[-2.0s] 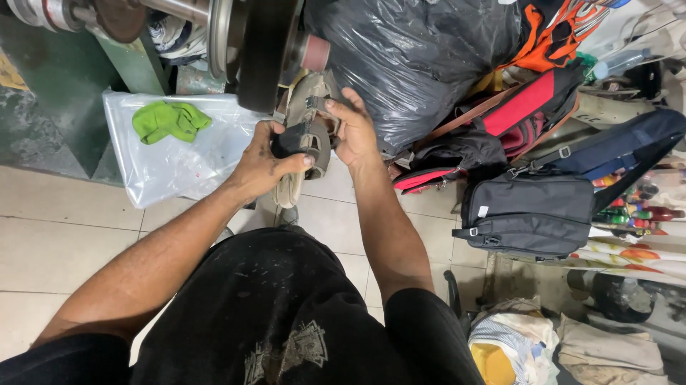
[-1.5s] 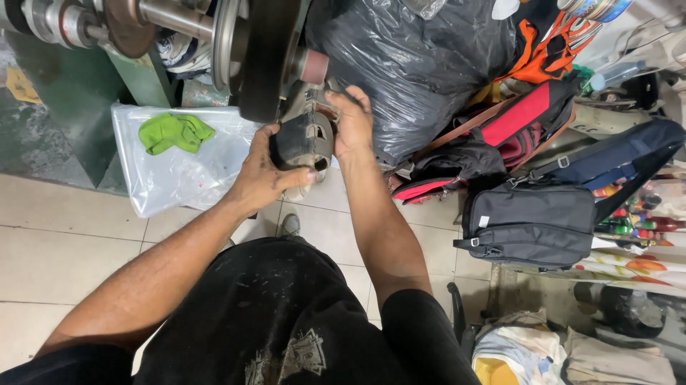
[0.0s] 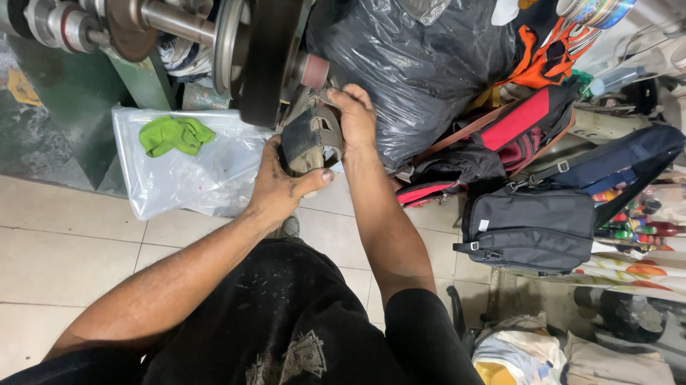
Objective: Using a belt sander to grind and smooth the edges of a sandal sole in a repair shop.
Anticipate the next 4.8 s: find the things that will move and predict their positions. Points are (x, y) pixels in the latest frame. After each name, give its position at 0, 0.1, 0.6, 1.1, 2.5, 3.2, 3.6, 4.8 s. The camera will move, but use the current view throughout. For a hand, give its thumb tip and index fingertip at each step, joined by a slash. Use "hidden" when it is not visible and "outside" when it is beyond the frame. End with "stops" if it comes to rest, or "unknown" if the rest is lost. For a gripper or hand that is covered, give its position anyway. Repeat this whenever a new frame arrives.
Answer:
beige sandal with black sole patch: (311, 130) (312, 130) (311, 130) (312, 129) (270, 177) outside outside outside
left hand: (342, 168)/(287, 135) (344, 165)/(289, 132) (349, 165)/(294, 133) (351, 161)/(293, 128) (267, 250)/(240, 176) outside outside outside
right hand: (324, 91)/(339, 87) (325, 88)/(340, 85) (323, 88)/(336, 83) (328, 92)/(341, 88) (297, 163)/(311, 148) (23, 215)/(30, 169) outside outside

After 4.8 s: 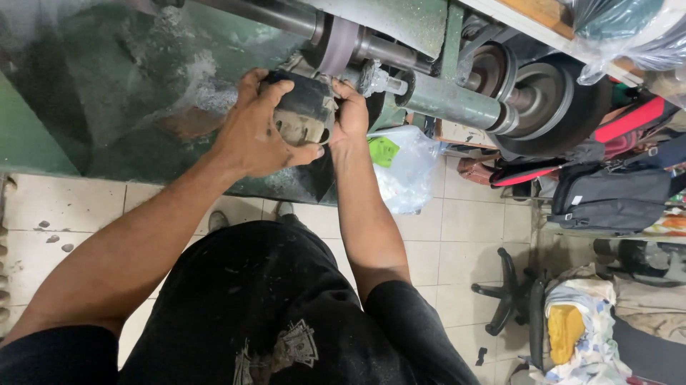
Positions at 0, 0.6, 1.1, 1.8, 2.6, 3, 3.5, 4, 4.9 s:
beige sandal with black sole patch: (304, 101) (305, 100) (304, 104) (303, 104) (281, 143) (271, 154) (285, 107) (296, 95) (350, 206)
left hand: (314, 154)/(289, 85) (318, 155)/(293, 84) (318, 157)/(296, 87) (316, 161)/(297, 88) (266, 217)/(261, 164) (252, 231)/(247, 173) (282, 167)/(270, 98) (295, 151)/(279, 84) (308, 266)/(330, 224)
right hand: (329, 83)/(336, 81) (336, 86)/(348, 80) (337, 88)/(349, 81) (338, 87)/(351, 80) (305, 137)/(322, 115) (303, 154)/(314, 125) (324, 94)/(342, 92) (331, 85)/(343, 83) (372, 219)/(392, 202)

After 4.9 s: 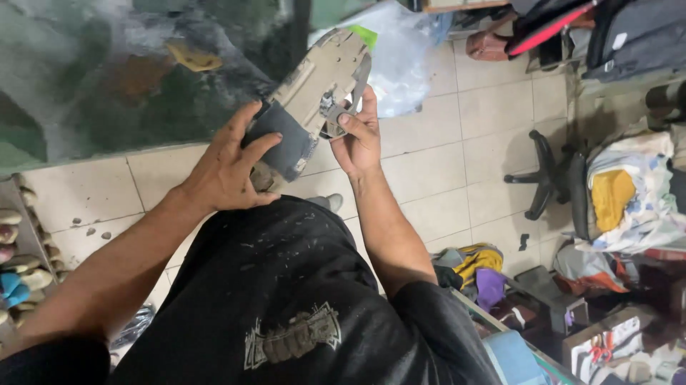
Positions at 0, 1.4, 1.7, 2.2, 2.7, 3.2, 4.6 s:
beige sandal with black sole patch: (305, 107) outside outside outside outside outside outside
left hand: (278, 187)/(280, 132) (588, 30)/outside (619, 13)/outside outside outside outside outside
right hand: (342, 118)/(361, 90) outside outside outside outside outside outside

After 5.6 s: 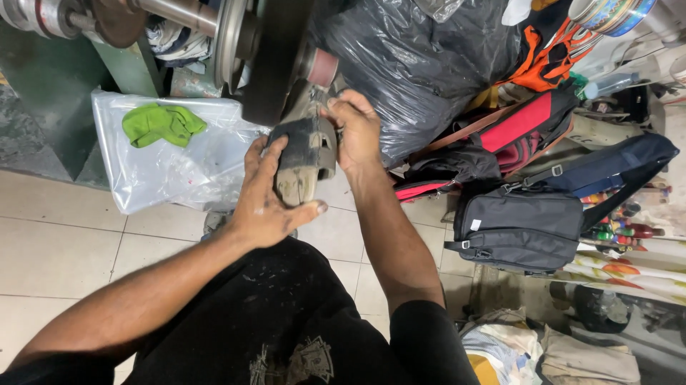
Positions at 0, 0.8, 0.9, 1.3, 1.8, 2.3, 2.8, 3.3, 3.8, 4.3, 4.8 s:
beige sandal with black sole patch: (307, 141) (309, 120) (309, 117) (307, 113) (309, 113) (308, 114) (306, 109) (308, 116) (306, 113) (304, 112) (310, 117)
left hand: (323, 211)/(282, 141) (327, 171)/(286, 128) (330, 170)/(287, 128) (329, 151)/(289, 126) (334, 153)/(292, 124) (336, 157)/(296, 119) (339, 146)/(299, 111) (335, 167)/(296, 117) (331, 158)/(293, 112) (337, 148)/(306, 115) (328, 130)/(297, 98)
right hand: (330, 104)/(341, 96) (323, 104)/(334, 96) (326, 101)/(335, 94) (328, 95)/(339, 95) (331, 98)/(343, 98) (333, 104)/(344, 104) (331, 94)/(342, 95) (333, 109)/(345, 111) (331, 101)/(343, 103) (329, 91)/(341, 95) (337, 88)/(340, 89)

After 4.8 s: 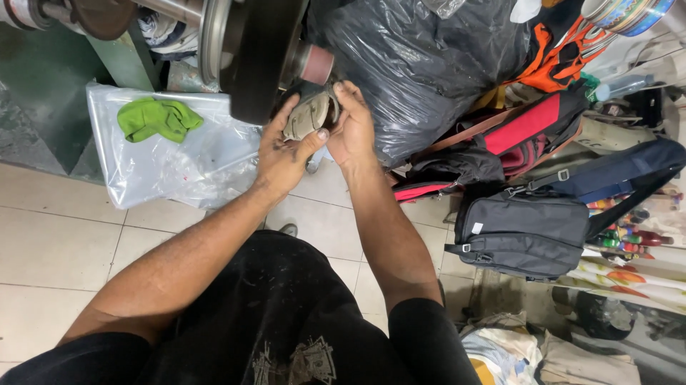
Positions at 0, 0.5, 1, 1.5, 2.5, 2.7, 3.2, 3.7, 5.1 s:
beige sandal with black sole patch: (308, 114) (303, 112) (303, 115) (305, 118) (305, 110) (308, 106) (310, 148) (297, 168) (303, 159)
left hand: (325, 129)/(294, 95) (326, 118)/(294, 93) (323, 126)/(290, 97) (316, 145)/(288, 106) (322, 119)/(298, 91) (333, 107)/(304, 90) (316, 192)/(305, 138) (315, 169)/(293, 140) (317, 217)/(294, 127)
right hand: (336, 85)/(339, 85) (328, 87)/(332, 88) (327, 90)/(331, 91) (326, 99)/(334, 96) (330, 87)/(333, 84) (327, 83)/(329, 81) (326, 119)/(329, 119) (316, 141)/(330, 123) (332, 96)/(344, 86)

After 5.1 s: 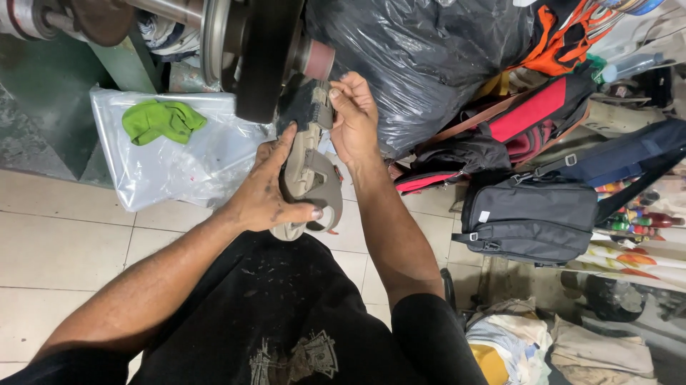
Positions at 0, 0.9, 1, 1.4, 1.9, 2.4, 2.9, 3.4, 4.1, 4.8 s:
beige sandal with black sole patch: (305, 155) (310, 152) (311, 152) (309, 150) (303, 156) (304, 145) (305, 146) (311, 135) (312, 131) (309, 143)
left hand: (321, 213)/(294, 123) (319, 213)/(291, 126) (321, 207)/(291, 121) (321, 204)/(290, 120) (311, 212)/(285, 135) (323, 177)/(291, 124) (318, 205)/(293, 141) (323, 168)/(293, 117) (324, 168)/(294, 117) (318, 192)/(289, 128)
right hand: (331, 90)/(343, 79) (332, 89)/(342, 78) (332, 86)/(342, 76) (330, 85)/(341, 74) (322, 114)/(335, 96) (316, 112)/(329, 100) (319, 110)/(330, 105) (321, 94)/(329, 91) (320, 92)/(326, 88) (320, 102)/(326, 98)

